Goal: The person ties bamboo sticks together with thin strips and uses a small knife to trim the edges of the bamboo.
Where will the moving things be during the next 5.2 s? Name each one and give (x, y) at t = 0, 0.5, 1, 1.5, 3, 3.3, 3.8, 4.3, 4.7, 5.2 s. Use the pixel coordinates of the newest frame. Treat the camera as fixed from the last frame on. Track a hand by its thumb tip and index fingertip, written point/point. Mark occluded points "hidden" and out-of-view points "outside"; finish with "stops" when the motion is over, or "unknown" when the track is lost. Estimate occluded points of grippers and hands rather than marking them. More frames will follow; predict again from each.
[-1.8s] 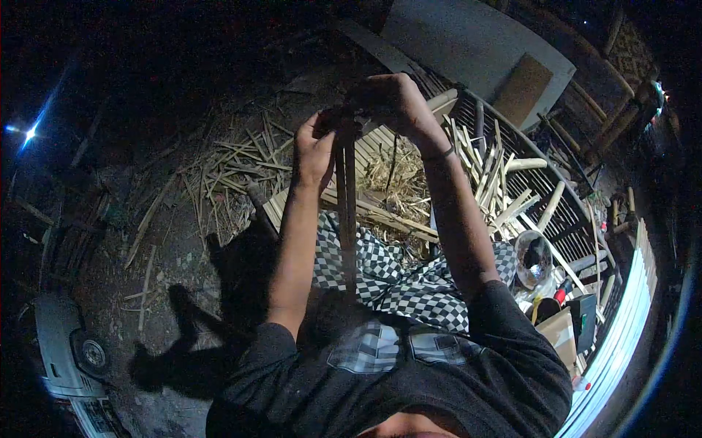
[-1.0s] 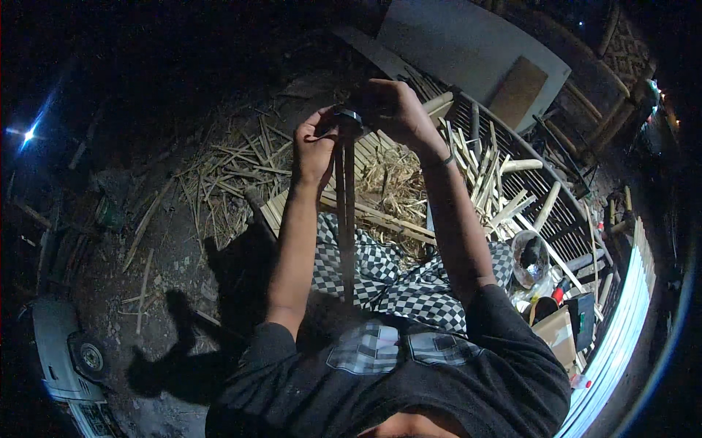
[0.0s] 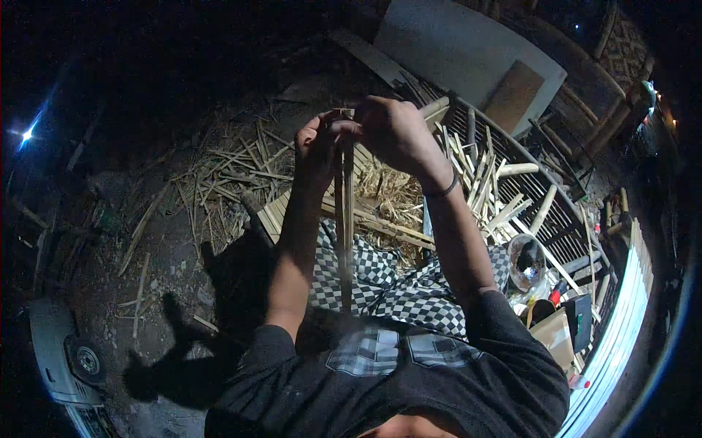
thin dark binding strip: (353, 118) (355, 120) (355, 122) hidden (368, 125) (369, 125) (365, 124) (358, 124) (351, 127) (355, 122)
left hand: (343, 122)/(346, 112) (347, 121)/(345, 112) (353, 119)/(348, 109) (353, 120)/(359, 113) (353, 129)/(360, 116) (361, 125)/(363, 116) (358, 123)/(362, 113) (355, 134)/(357, 113) (349, 143)/(357, 118) (342, 139)/(340, 121)
right hand: (357, 122)/(368, 112) (366, 139)/(357, 128) (364, 130)/(353, 121) (335, 146)/(332, 136) (382, 119)/(381, 99) (378, 122)/(381, 114) (374, 131)/(375, 119) (367, 133)/(367, 121) (362, 133)/(361, 121) (365, 127)/(366, 119)

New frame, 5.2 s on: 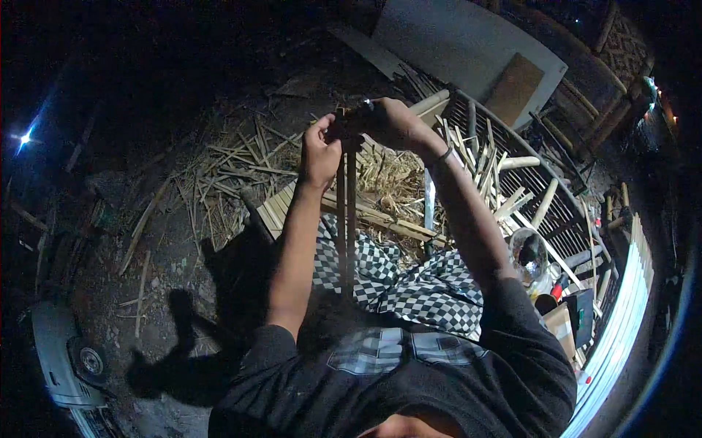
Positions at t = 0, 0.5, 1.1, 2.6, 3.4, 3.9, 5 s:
left hand: (340, 133)/(338, 115) (335, 139)/(337, 120) (343, 132)/(345, 119) (346, 138)/(346, 123) (333, 125)/(331, 117) (332, 126)/(332, 119) (335, 116)/(337, 114)
right hand: (364, 121)/(365, 113) (353, 129)/(360, 112) (365, 119)/(365, 108) (373, 97)/(368, 82) (367, 118)/(361, 107) (368, 108)/(364, 96) (377, 124)/(384, 101)

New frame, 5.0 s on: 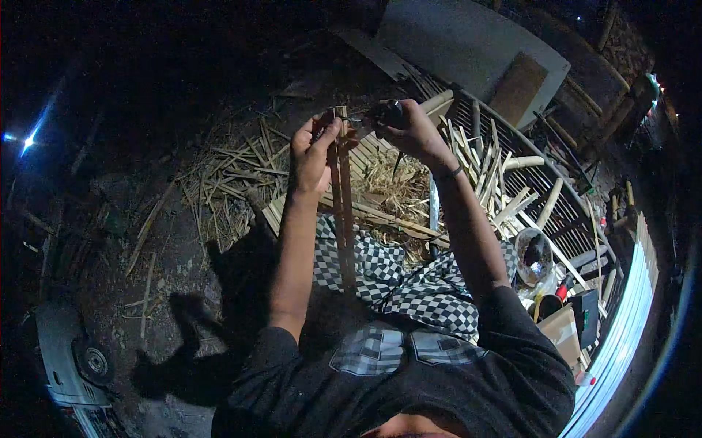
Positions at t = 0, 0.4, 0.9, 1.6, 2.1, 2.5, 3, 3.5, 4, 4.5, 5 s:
pair of long bamboo sticks: (342, 203) (342, 203) (341, 206) (353, 206) (360, 198) (347, 203) (350, 200) (353, 199) (359, 199) (348, 199) (349, 200)
thin dark binding strip: (362, 119) (361, 119) (360, 115) (367, 106) (384, 111) (370, 141) (373, 149) (384, 152) (402, 112) (364, 117) (361, 122)
left hand: (339, 118)/(341, 116) (335, 117)/(339, 116) (338, 119)/(341, 116) (363, 131)/(361, 119) (346, 124)/(345, 117) (349, 123)/(351, 119) (349, 122)/(351, 119) (352, 118)/(356, 115) (363, 123)/(363, 115) (348, 124)/(342, 118) (351, 128)/(350, 116)
right hand: (381, 126)/(388, 102) (376, 118)/(382, 109) (378, 113)/(385, 100) (368, 77)/(358, 65) (389, 101)/(384, 95) (388, 143)/(390, 123) (389, 153)/(382, 138) (398, 165)/(388, 155) (439, 110)/(429, 85) (378, 119)/(383, 109) (379, 114)/(384, 115)

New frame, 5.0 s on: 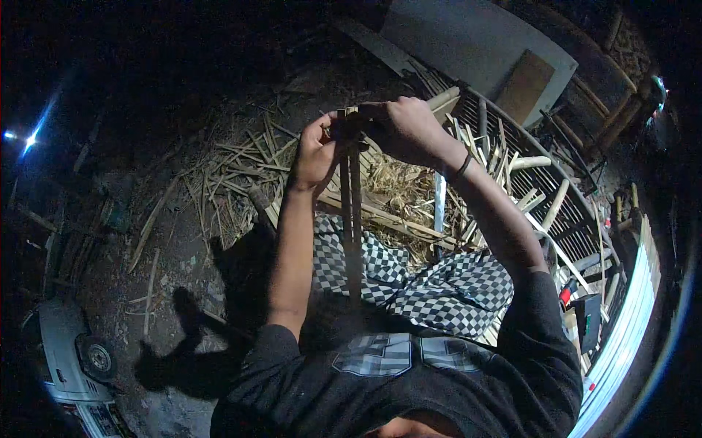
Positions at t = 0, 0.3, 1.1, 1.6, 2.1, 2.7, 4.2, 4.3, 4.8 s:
thin dark binding strip: (364, 123) (366, 117) (385, 88) (375, 92) (367, 100) (366, 90) (367, 97) (367, 108) (369, 129)
left hand: (353, 130)/(353, 117) (353, 131)/(357, 117) (354, 116)/(357, 94) (346, 117)/(354, 97) (341, 111)/(353, 92) (345, 96)/(349, 81) (337, 116)/(351, 96) (344, 122)/(353, 104) (358, 138)/(357, 121)
right hand: (383, 114)/(388, 115) (391, 108)/(396, 107) (392, 97)/(391, 96) (374, 112)/(370, 100) (377, 111)/(365, 86) (378, 101)/(366, 72) (391, 109)/(379, 93) (395, 118)/(381, 99) (391, 142)/(381, 124)

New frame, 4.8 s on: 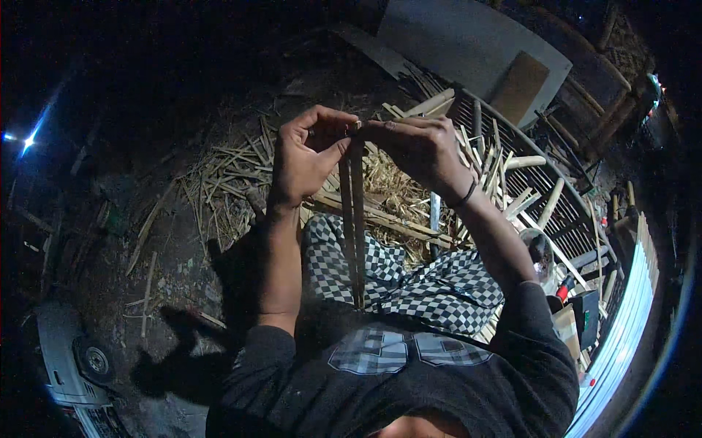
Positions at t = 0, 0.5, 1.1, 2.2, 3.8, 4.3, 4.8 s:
pair of long bamboo sticks: (352, 212) (353, 219) (353, 208) (366, 205) (368, 212) (372, 209) (363, 211)
thin dark binding strip: (364, 127) (376, 134) (379, 132) (407, 128) (409, 139) (407, 134) (396, 135)
left hand: (353, 135)/(352, 119) (364, 146)/(357, 127) (363, 132)/(357, 101) (377, 122)/(371, 96) (366, 118)/(358, 105) (376, 119)/(380, 108) (377, 117)/(378, 105)
right hand: (385, 139)/(376, 122) (386, 148)/(380, 136) (395, 144)/(389, 132) (421, 133)/(418, 114) (407, 68)/(390, 67) (408, 58)/(392, 56) (393, 80)/(392, 75)

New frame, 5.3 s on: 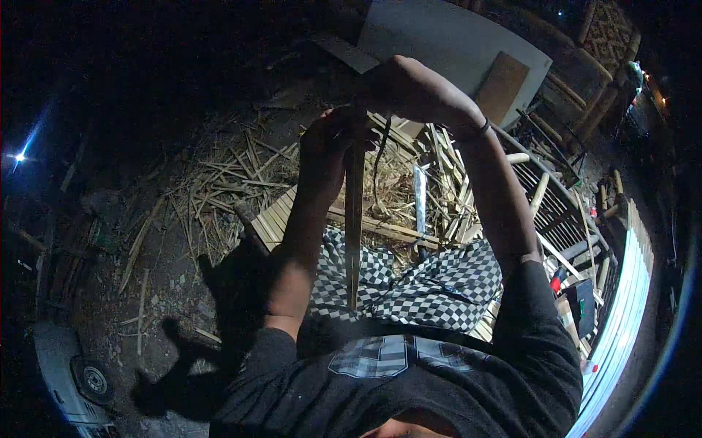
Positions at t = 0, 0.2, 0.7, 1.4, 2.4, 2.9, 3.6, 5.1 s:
thin dark binding strip: (384, 138) (385, 137) (398, 155) (397, 153) (378, 134) (385, 136) (379, 135) (379, 138)
left hand: (358, 123)/(359, 111) (352, 125)/(352, 113) (352, 123)/(337, 102) (354, 125)/(347, 118) (338, 119)/(339, 108) (337, 120)/(337, 102) (339, 123)/(339, 101) (348, 122)/(345, 105)
right hand: (372, 94)/(371, 91) (383, 89)/(379, 83) (389, 129)/(378, 117) (389, 127)/(380, 119) (367, 95)/(363, 94) (378, 90)/(376, 96) (361, 100)/(358, 92) (385, 92)/(369, 73)

